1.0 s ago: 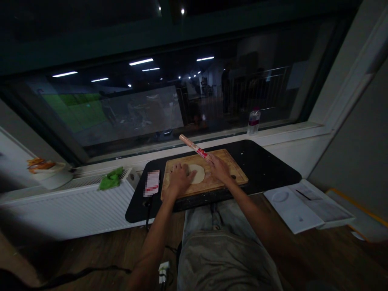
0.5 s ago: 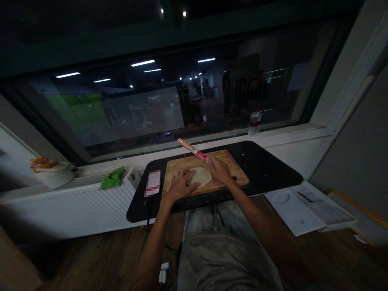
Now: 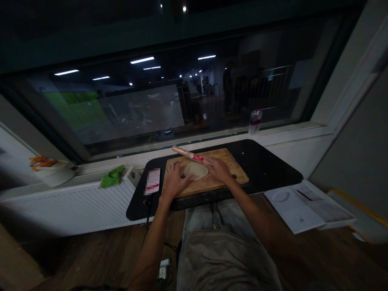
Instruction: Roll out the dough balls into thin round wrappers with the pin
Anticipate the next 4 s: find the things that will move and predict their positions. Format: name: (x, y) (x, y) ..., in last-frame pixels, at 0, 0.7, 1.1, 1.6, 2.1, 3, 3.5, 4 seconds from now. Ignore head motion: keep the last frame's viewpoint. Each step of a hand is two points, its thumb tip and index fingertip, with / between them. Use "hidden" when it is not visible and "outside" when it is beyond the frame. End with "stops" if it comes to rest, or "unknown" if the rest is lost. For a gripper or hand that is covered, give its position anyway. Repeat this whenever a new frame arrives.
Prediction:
wooden rolling pin with red label: (194, 157) (197, 168) (196, 173) (198, 176) (198, 174) (199, 176) (198, 174) (197, 172)
left hand: (192, 174)/(185, 163) (184, 166)/(186, 165) (183, 172)/(184, 171) (182, 175)/(184, 171) (184, 171)/(186, 169) (183, 170)/(183, 173) stops
right hand: (205, 162)/(201, 156) (207, 160)/(205, 161) (210, 164)/(210, 167) (214, 170)/(213, 167) (213, 165)/(213, 168) (213, 168)/(213, 171) (211, 165)/(211, 166) (205, 157)/(206, 159)

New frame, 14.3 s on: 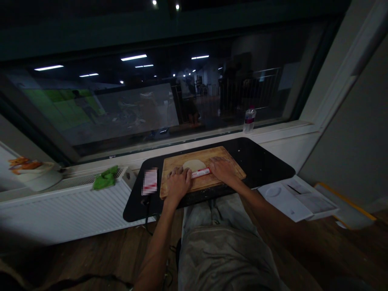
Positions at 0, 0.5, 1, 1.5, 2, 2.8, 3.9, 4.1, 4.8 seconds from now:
wooden rolling pin with red label: (200, 173) (199, 172) (200, 173) (197, 161) (194, 152) (192, 153) (194, 160) (194, 162) (195, 166)
left hand: (189, 171)/(188, 171) (186, 167)/(186, 168) (183, 166)/(184, 170) (169, 163)/(173, 161) (196, 175)/(190, 165) (195, 169)/(186, 158) (171, 157)/(173, 158) (171, 157)/(171, 154) (181, 162)/(180, 165)
right hand: (212, 163)/(210, 160) (208, 163)/(209, 161) (211, 162)/(213, 166) (214, 151)/(214, 156) (207, 152)/(208, 155) (207, 151)/(208, 156) (207, 154)/(209, 158) (206, 156)/(208, 160) (206, 159)/(206, 160)

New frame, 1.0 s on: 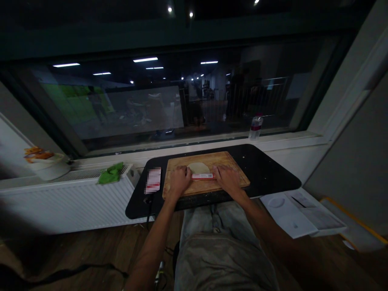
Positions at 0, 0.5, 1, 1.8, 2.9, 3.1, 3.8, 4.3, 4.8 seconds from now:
wooden rolling pin with red label: (202, 176) (201, 165) (198, 155) (196, 156) (198, 163) (197, 165) (198, 169) (198, 174) (199, 176)
left hand: (187, 168)/(187, 173) (173, 164)/(176, 162) (198, 178)/(193, 168) (198, 172)/(190, 161) (175, 159)/(177, 159) (176, 159)/(176, 156) (185, 164)/(184, 167) (185, 171)/(184, 173) (184, 174)/(185, 174)
right hand: (215, 167)/(216, 171) (219, 156)/(218, 161) (211, 156)/(212, 160) (211, 156)/(212, 160) (212, 159)/(212, 163) (210, 160)/(212, 164) (209, 163)/(210, 164) (212, 168)/(213, 169) (213, 169)/(214, 169)

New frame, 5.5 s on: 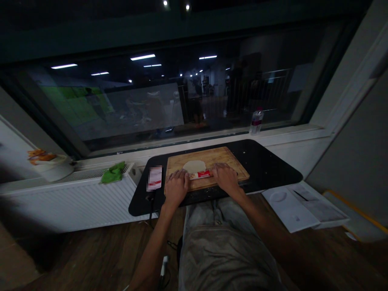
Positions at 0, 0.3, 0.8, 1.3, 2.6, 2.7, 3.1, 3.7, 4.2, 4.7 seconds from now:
left hand: (186, 174)/(187, 172) (186, 175)/(187, 173) (186, 173)/(188, 171) (187, 168)/(186, 166) (188, 177)/(187, 172) (190, 178)/(189, 172) (193, 183)/(195, 175) (196, 189)/(198, 177) (192, 180)/(192, 174) (195, 182)/(195, 175)
right hand: (214, 167)/(215, 167) (214, 168)/(214, 167) (214, 168)/(214, 167) (209, 160)/(210, 162) unknown

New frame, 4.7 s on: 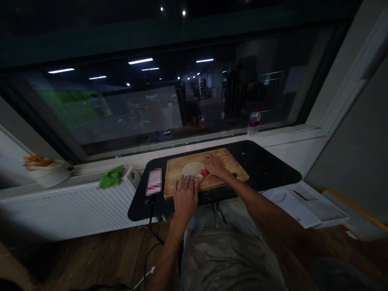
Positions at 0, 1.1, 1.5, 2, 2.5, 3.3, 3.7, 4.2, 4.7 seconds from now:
wooden rolling pin with red label: (201, 175) (200, 174) (199, 173) (198, 168) (198, 164) (201, 153) stops
left hand: (195, 184)/(195, 177) (193, 177)/(189, 178) (188, 171)/(186, 174) (184, 162)/(185, 166) (186, 164)/(184, 161) (202, 176)/(198, 167) (196, 177)/(198, 169) (199, 174)/(195, 167) (200, 177)/(201, 168)
right hand: (205, 161)/(203, 162) (205, 160)/(203, 163) (204, 161)/(204, 164) (202, 167)/(199, 164) (203, 165)/(201, 160) (207, 158)/(207, 152) stops

